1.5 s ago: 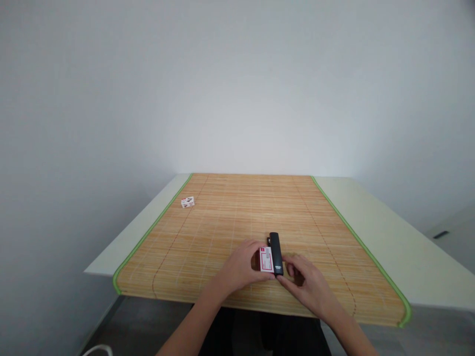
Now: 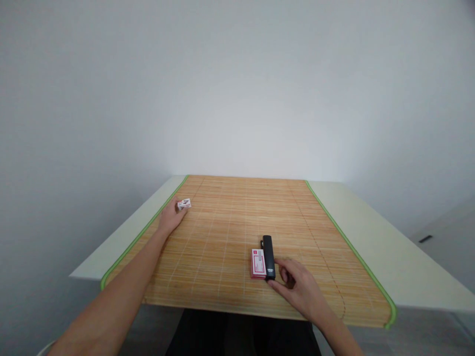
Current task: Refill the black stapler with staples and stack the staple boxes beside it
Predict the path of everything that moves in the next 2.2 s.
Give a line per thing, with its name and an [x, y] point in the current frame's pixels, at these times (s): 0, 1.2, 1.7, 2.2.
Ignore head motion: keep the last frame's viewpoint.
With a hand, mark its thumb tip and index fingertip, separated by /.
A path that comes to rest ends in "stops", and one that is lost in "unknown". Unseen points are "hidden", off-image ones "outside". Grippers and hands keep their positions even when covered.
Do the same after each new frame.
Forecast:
small white printed staple box: [184, 204] [252, 241] [257, 241] [256, 241]
left hand: [189, 209]/[182, 200] [249, 248]/[257, 242] [248, 259]/[259, 243] [253, 256]/[244, 240]
right hand: [273, 281]/[274, 264] [273, 281]/[269, 258] [272, 281]/[269, 258] [283, 263]/[282, 245]

